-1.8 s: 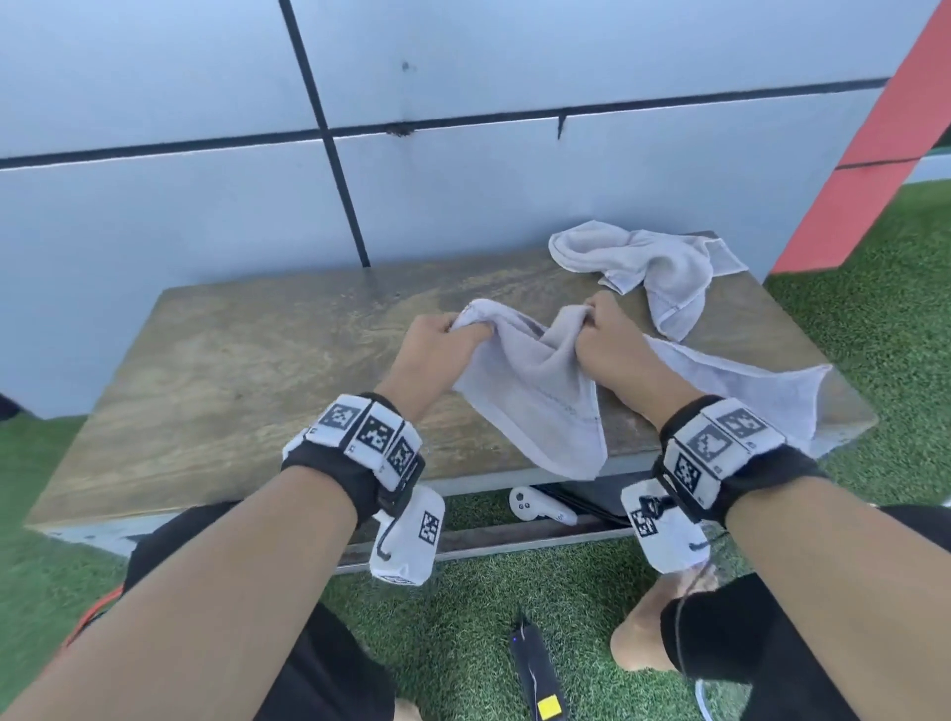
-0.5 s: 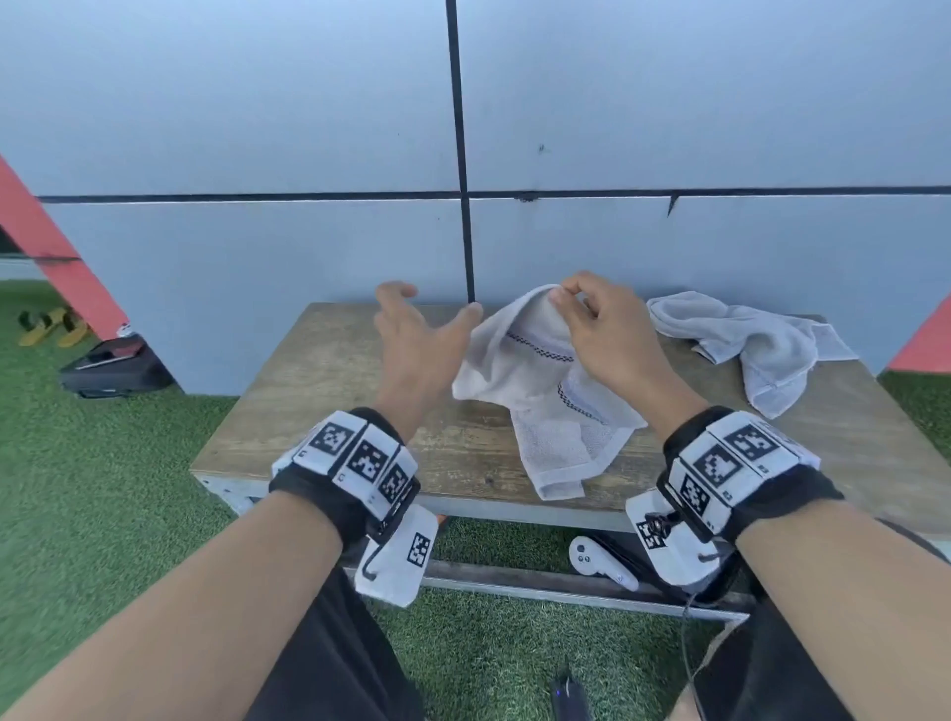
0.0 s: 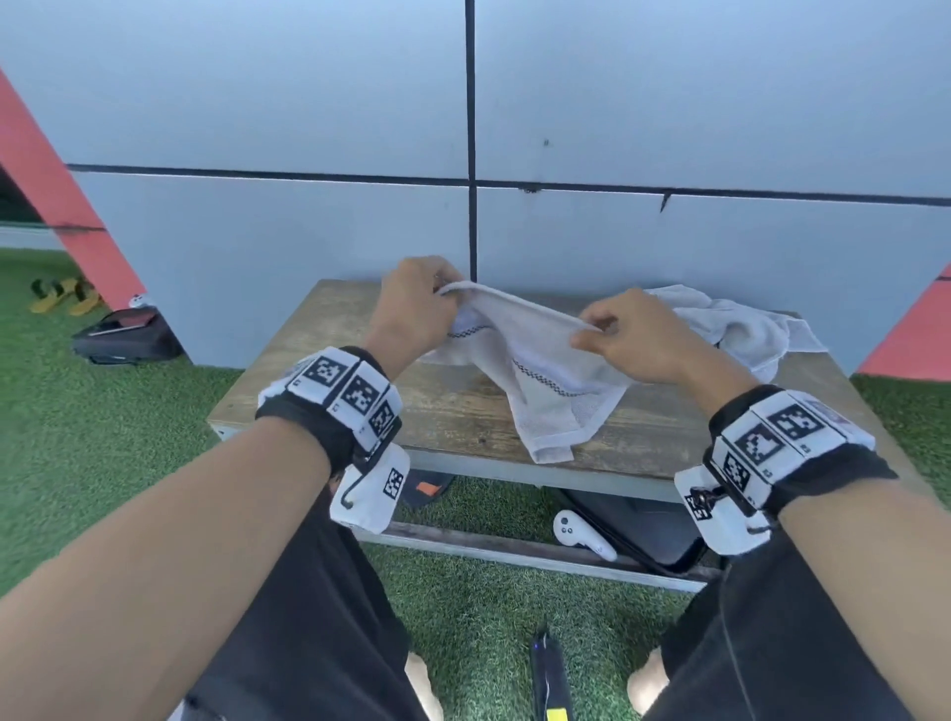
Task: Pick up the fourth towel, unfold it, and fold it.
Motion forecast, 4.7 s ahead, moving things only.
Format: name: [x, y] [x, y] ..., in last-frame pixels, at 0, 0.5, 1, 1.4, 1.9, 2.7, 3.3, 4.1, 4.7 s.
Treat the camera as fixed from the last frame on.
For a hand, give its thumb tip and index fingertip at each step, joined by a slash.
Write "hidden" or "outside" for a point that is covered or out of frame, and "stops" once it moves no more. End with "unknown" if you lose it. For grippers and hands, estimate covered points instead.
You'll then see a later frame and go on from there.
white towel with checkered stripe: [538, 364] [520, 399] [524, 397] [525, 336] [515, 220] [512, 232] [501, 287] [505, 310] [505, 345]
left hand: [454, 294]/[468, 296] [459, 383]/[440, 385] [510, 399]/[512, 406] [516, 317]/[505, 335] [450, 175]/[459, 179] [432, 207]/[438, 214] [404, 306]/[414, 307] [398, 296]/[398, 311] [408, 362]/[389, 378]
right hand: [569, 337]/[582, 349] [633, 398]/[617, 402] [556, 389]/[556, 400] [545, 316]/[551, 328] [602, 174]/[597, 175] [596, 207]/[598, 210] [611, 294]/[600, 296] [630, 317]/[623, 318] [610, 375]/[608, 390]

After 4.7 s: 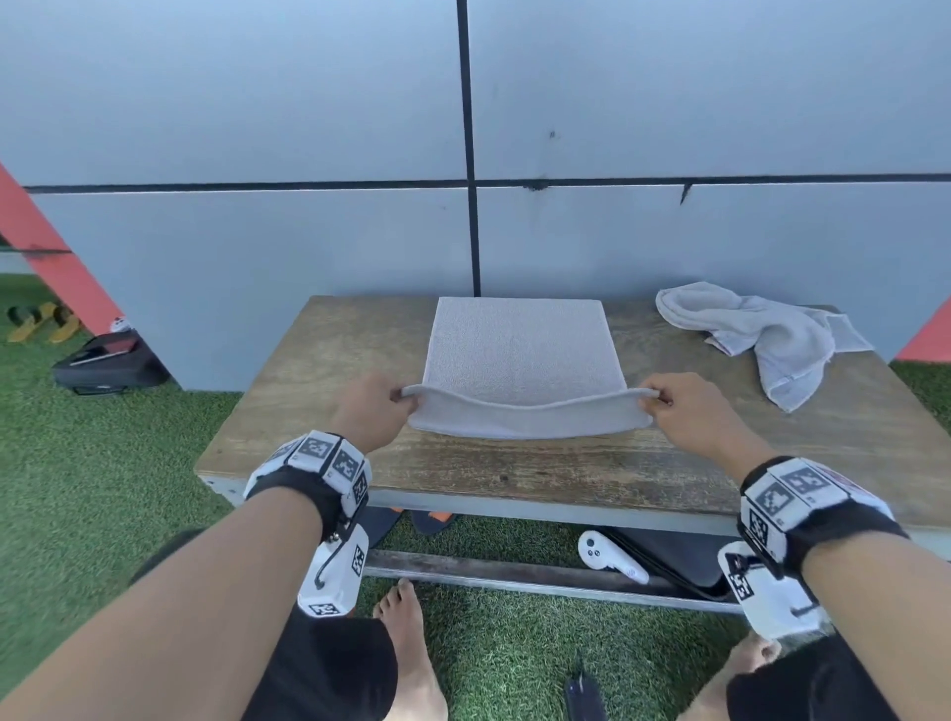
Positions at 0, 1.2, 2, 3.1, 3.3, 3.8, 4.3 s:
white towel with checkered stripe: [525, 372] [532, 390] [530, 387] [533, 404] [542, 400] [551, 413] [556, 417]
left hand: [415, 396]/[396, 418] [439, 411]/[434, 431] [438, 305]/[443, 314] [493, 360]/[499, 340] [563, 367]/[561, 349] [574, 355]/[563, 357] [569, 352]/[567, 356]
right hand: [646, 399]/[645, 416] [638, 390]/[639, 411] [622, 309]/[637, 324] [573, 355]/[577, 339] [572, 351]/[578, 336] [585, 342]/[571, 350] [578, 342]/[574, 350]

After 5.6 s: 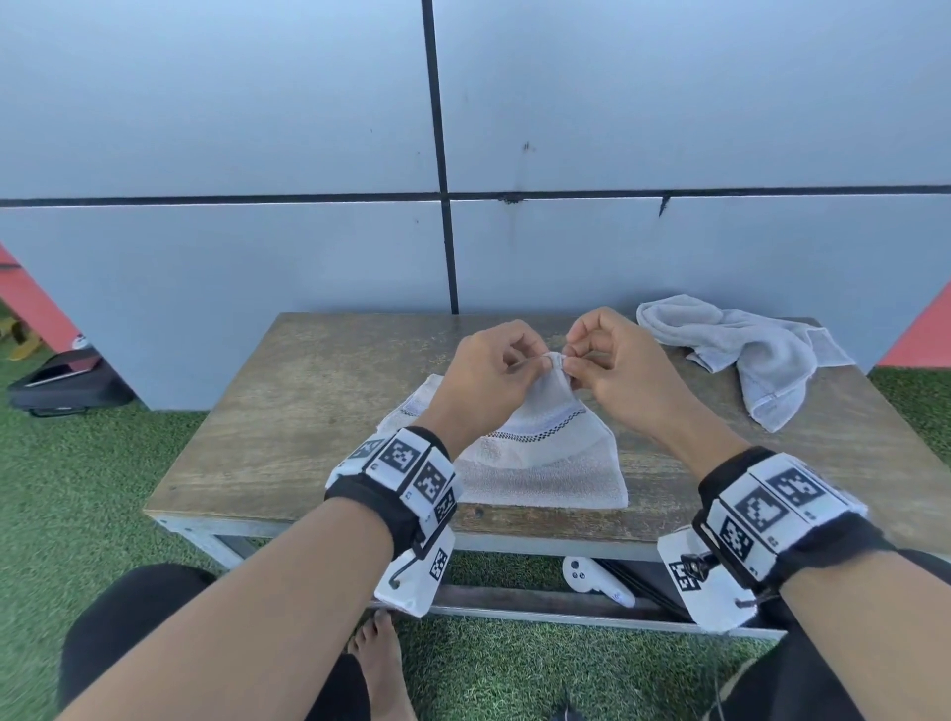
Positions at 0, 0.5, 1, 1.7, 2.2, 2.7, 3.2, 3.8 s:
white towel with checkered stripe: [528, 444] [532, 444] [533, 446] [513, 383] [500, 339] [488, 312] [499, 440] [504, 424]
left hand: [547, 359]/[541, 366] [547, 360]/[534, 370] [562, 379]/[534, 386] [389, 339]/[381, 343] [351, 249]/[364, 261] [362, 286]/[366, 290] [381, 456]/[386, 450] [406, 379]/[411, 386]
right hand: [569, 363]/[570, 347] [556, 364]/[563, 345] [563, 351]/[550, 353] [641, 223]/[626, 222] [656, 202]/[646, 205] [651, 257]/[642, 266] [620, 419]/[618, 437] [601, 377]/[598, 386]

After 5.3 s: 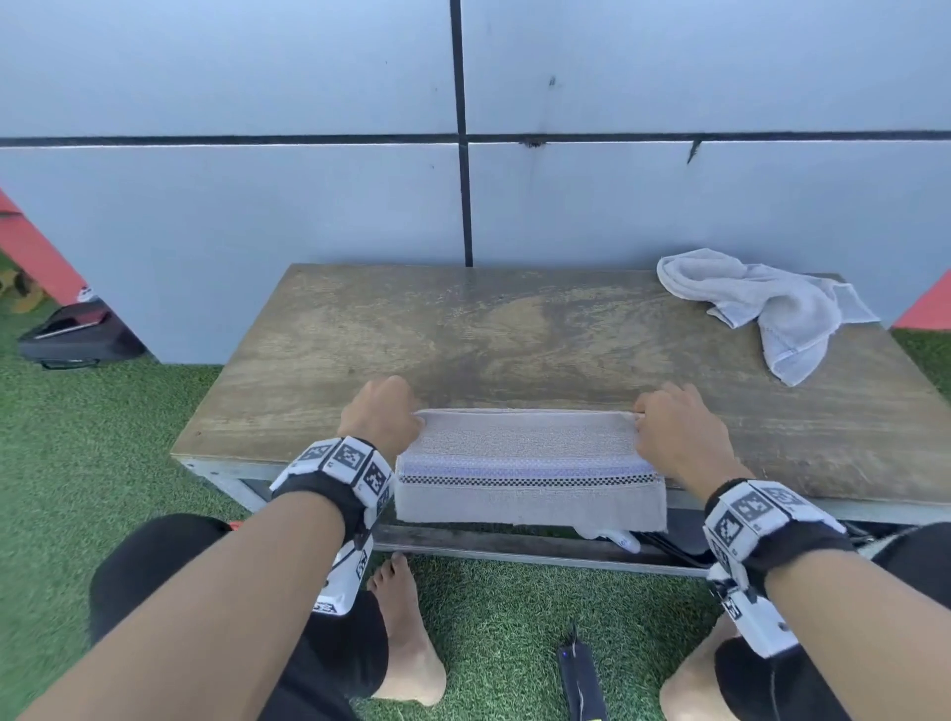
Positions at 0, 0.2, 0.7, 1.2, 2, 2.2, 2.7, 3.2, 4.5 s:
white towel with checkered stripe: [529, 468] [530, 418] [540, 394] [543, 396] [537, 395] [536, 393] [535, 395] [539, 396] [547, 419]
left hand: [418, 417]/[406, 417] [416, 357]/[408, 362] [424, 420]/[419, 403] [431, 396]/[413, 415] [528, 380]/[526, 348] [527, 380]/[525, 347] [500, 378]/[489, 345] [493, 381]/[473, 348] [473, 474]/[518, 419]
right hand: [653, 423]/[642, 423] [662, 366]/[651, 365] [672, 425]/[656, 413] [664, 396]/[681, 414] [538, 388]/[540, 354] [540, 387]/[541, 352] [562, 385]/[572, 351] [588, 384]/[601, 362] [599, 487]/[561, 424]

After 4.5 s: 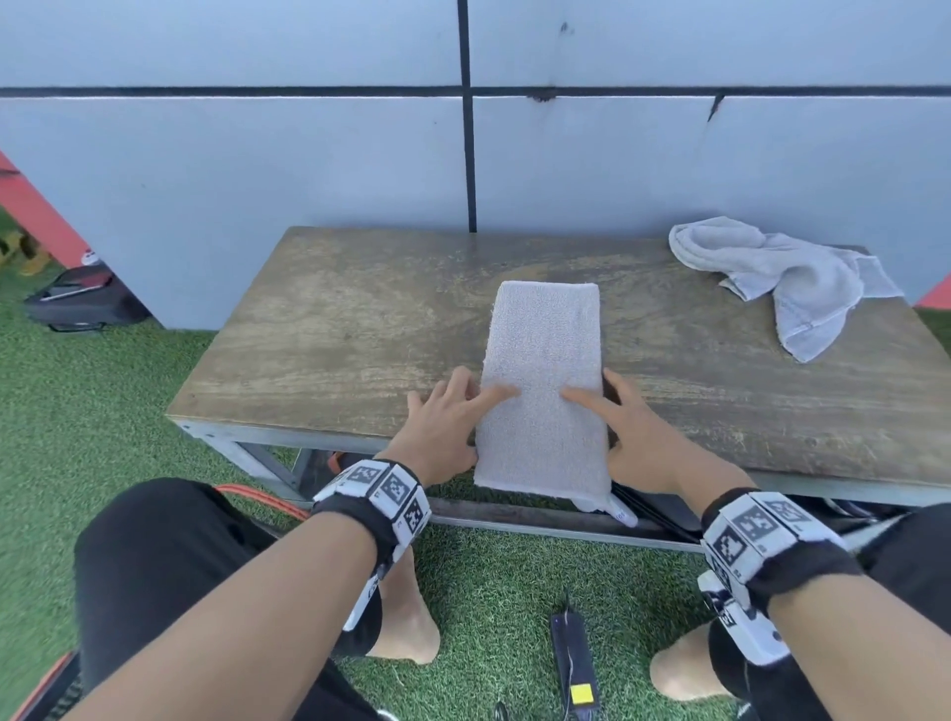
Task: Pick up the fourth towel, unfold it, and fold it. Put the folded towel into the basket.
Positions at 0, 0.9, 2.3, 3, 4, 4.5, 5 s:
white towel with checkered stripe: [544, 389] [538, 387] [530, 389] [527, 389] [521, 362] [508, 362] [506, 369]
left hand: [467, 443]/[514, 388] [497, 360]/[470, 396] [466, 358]/[469, 398] [473, 345]/[465, 384] [513, 347]/[497, 322] [501, 374]/[470, 333] [484, 374]/[471, 377]
right hand: [596, 459]/[558, 394] [584, 371]/[571, 374] [574, 348]/[588, 388] [577, 350]/[591, 389] [562, 357]/[575, 342] [529, 366]/[532, 330] [525, 371]/[537, 337]

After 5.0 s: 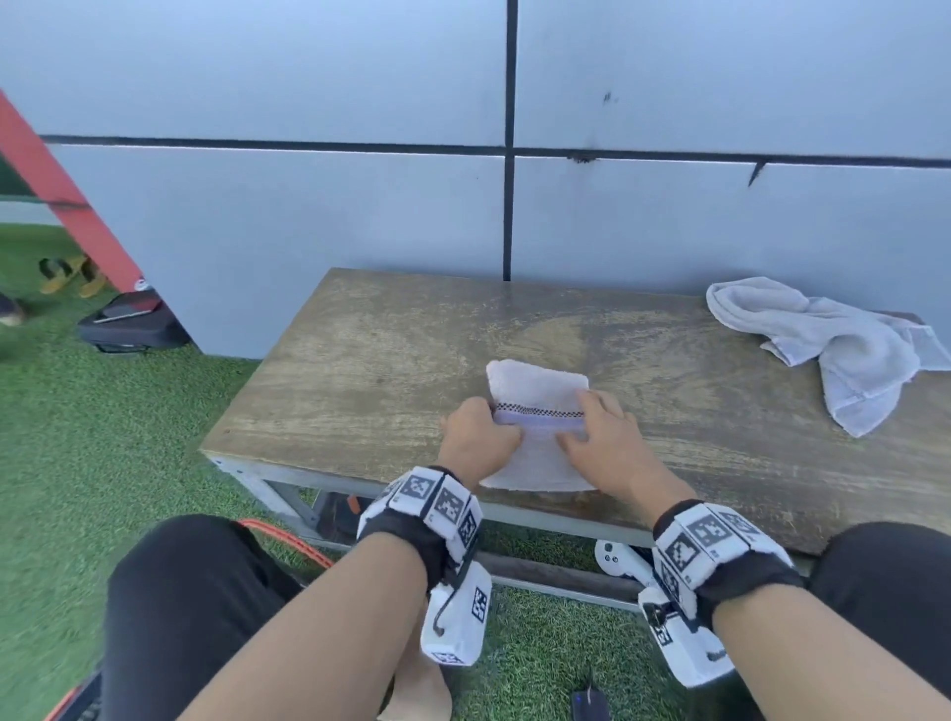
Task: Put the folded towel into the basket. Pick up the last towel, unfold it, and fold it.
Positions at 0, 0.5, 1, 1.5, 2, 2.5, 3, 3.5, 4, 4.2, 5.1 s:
white towel with checkered stripe: [538, 425] [270, 338] [103, 547] [218, 627] [234, 634] hidden hidden hidden hidden hidden hidden
white towel: [832, 337] [832, 337] [832, 337] [832, 337] [832, 337] [832, 337] [832, 337] [832, 337] [876, 335] [872, 336] [892, 366]
left hand: [516, 430]/[502, 431] [234, 353]/[230, 318] [50, 591]/[39, 588] [205, 665]/[210, 658] [223, 657]/[226, 654] [169, 522]/[175, 532] [381, 347]/[381, 361] [775, 417]/[764, 410] [839, 428]/[829, 433] [818, 425]/[807, 428] [837, 386]/[826, 399]
right hand: [558, 429]/[571, 393] [317, 340]/[332, 310] [118, 524]/[129, 464] [230, 601]/[202, 586] [258, 601]/[239, 606] [193, 498]/[182, 496] [413, 378]/[405, 380] [810, 452]/[804, 435] [868, 458]/[850, 451] [844, 458]/[849, 441] [826, 422]/[833, 445]

